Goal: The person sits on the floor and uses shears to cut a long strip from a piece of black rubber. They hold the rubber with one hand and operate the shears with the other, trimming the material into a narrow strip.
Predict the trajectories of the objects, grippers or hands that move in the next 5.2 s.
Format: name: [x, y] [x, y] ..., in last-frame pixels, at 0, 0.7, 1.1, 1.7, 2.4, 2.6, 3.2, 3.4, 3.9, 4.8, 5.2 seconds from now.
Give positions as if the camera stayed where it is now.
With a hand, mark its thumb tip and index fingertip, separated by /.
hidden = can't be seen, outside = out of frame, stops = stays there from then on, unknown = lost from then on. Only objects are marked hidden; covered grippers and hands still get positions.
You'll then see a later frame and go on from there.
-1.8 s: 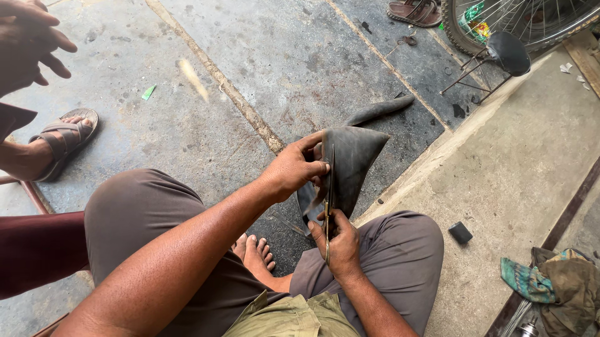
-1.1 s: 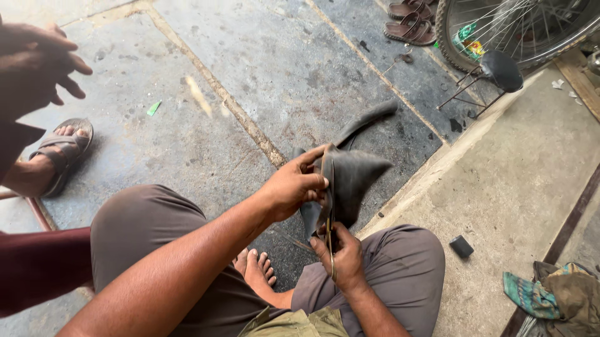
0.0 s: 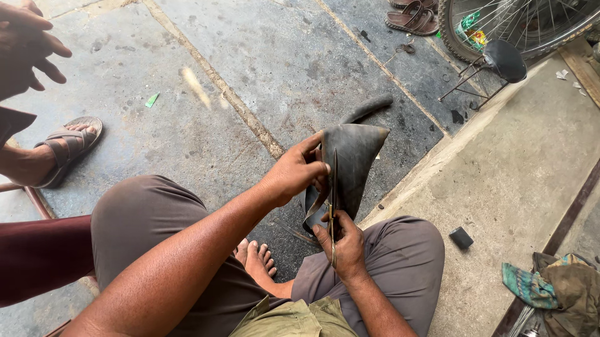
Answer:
metal shears with brass handles: [332, 210] [329, 210] [328, 211] [329, 207] [330, 195] [332, 209] [322, 211] stops
black rubber inner tube piece: [350, 163] [346, 163] [345, 164] [345, 167] [339, 148] [342, 149] [336, 150] [329, 148] [331, 154] [331, 158] [338, 167]
left hand: [324, 171]/[327, 131] [321, 163]/[326, 134] [323, 164]/[329, 134] [327, 152]/[333, 135] [320, 159]/[323, 115] [322, 165]/[331, 120] [317, 165]/[326, 129] [315, 161]/[322, 141] [316, 157]/[321, 134] [313, 154]/[321, 140] [317, 170]/[327, 145]

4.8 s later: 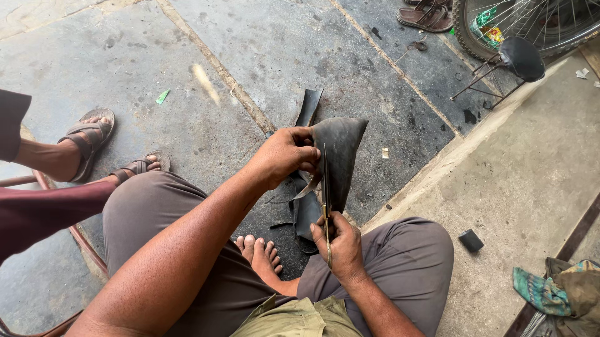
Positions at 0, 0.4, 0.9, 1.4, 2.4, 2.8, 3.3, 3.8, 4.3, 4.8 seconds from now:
metal shears with brass handles: [325, 208] [329, 208] [326, 207] [328, 206] [327, 207] [329, 205] [326, 207] [326, 206] [335, 203] [341, 193]
black rubber inner tube piece: [337, 157] [345, 167] [340, 163] [346, 161] [342, 162] [348, 168] [346, 169] [343, 167] [351, 174] [352, 157]
left hand: [319, 154]/[327, 139] [323, 169]/[333, 145] [322, 153]/[327, 137] [325, 168]/[330, 136] [325, 154]/[332, 140] [326, 170]/[333, 142] [324, 172]/[331, 141] [323, 161]/[329, 140] [333, 174]/[339, 142] [333, 163]/[335, 125]
right hand: [312, 225]/[320, 225] [311, 225]/[321, 220] [313, 225]/[320, 225] [313, 225]/[322, 223] [313, 226]/[321, 225] [313, 223]/[322, 222] [308, 225]/[320, 221] [313, 224]/[318, 225] [319, 219]/[326, 214] [322, 205]/[329, 202]

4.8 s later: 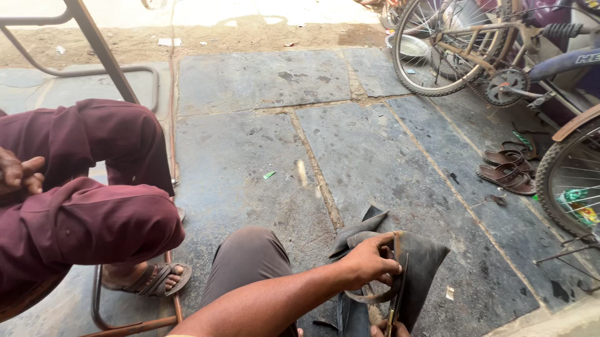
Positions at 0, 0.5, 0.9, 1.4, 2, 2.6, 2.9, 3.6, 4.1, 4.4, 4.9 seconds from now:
metal shears with brass handles: [393, 313] [390, 316] [385, 316] [377, 316] [379, 315] [376, 316] [378, 314] [370, 317] [375, 318] [378, 316] [380, 318]
black rubber inner tube piece: [416, 271] [415, 273] [413, 273] [402, 277] [404, 279] [400, 275] [405, 277] [391, 272] [400, 269] [404, 278] [407, 276]
left hand: [397, 271]/[404, 239] [399, 265]/[408, 246] [394, 264]/[399, 237] [383, 263]/[387, 242] [384, 269]/[391, 243] [381, 262]/[387, 238] [385, 270]/[390, 242] [376, 274]/[378, 238] [381, 278]/[393, 260] [386, 265]/[391, 263] [387, 278]/[394, 244]
right hand: [370, 318]/[378, 319] [367, 319]/[377, 321] [366, 326]/[374, 324] [357, 328]/[366, 329] [358, 328]/[369, 329] [359, 330]/[366, 333] [358, 324]/[369, 325] [356, 327]/[363, 329] [356, 332]/[365, 333] stops

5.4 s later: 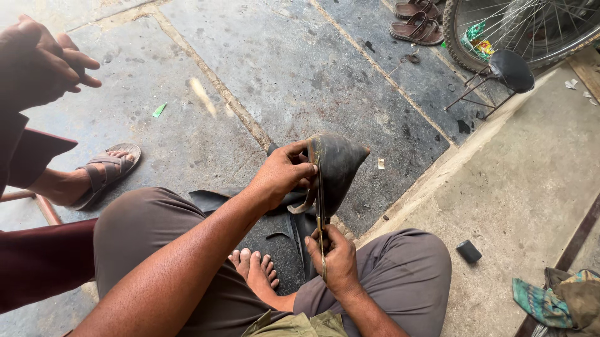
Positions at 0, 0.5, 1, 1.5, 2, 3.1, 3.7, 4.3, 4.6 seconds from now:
left hand: [314, 169]/[315, 140] [319, 182]/[320, 142] [321, 182]/[323, 147] [315, 171]/[321, 148] [313, 174]/[319, 148] [316, 177]/[323, 151] [312, 167]/[315, 147] [311, 174]/[318, 148] [312, 173]/[317, 149]

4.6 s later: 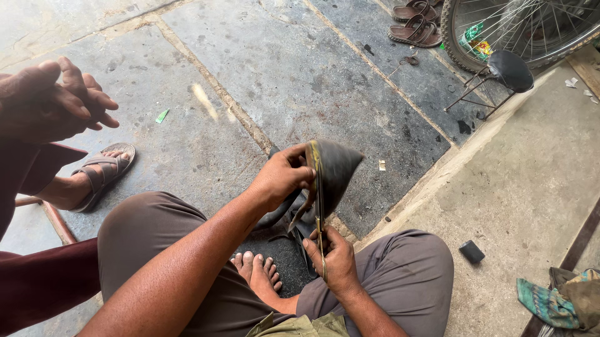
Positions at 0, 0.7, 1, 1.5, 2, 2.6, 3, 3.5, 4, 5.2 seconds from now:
black rubber inner tube piece: [333, 173] [334, 174] [342, 182] [341, 183] [335, 184] [335, 183] [339, 188] [332, 183] [336, 183] [329, 182]
left hand: [313, 174]/[318, 151] [315, 172]/[320, 149] [321, 186]/[324, 156] [319, 181]/[325, 159] [315, 173]/[321, 159] [314, 179]/[320, 163] [317, 186]/[322, 164] [314, 173]/[321, 162] [319, 185]/[324, 165] [309, 173]/[313, 154]

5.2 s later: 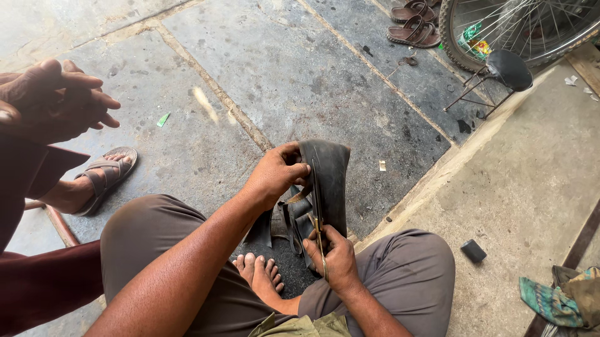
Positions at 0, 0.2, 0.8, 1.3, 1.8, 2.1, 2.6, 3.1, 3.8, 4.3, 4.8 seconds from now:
black rubber inner tube piece: [327, 180] [336, 191] [330, 178] [328, 174] [333, 170] [331, 171] [332, 171] [333, 173] [332, 173] [327, 169] [330, 169]
left hand: [307, 172]/[311, 152] [313, 184]/[316, 160] [309, 171]/[310, 146] [309, 172]/[307, 146] [317, 181]/[319, 149] [314, 171]/[314, 148] [316, 178]/[318, 150] [317, 178]/[321, 156] [315, 179]/[321, 157] [311, 164]/[316, 150] [312, 175]/[315, 149]

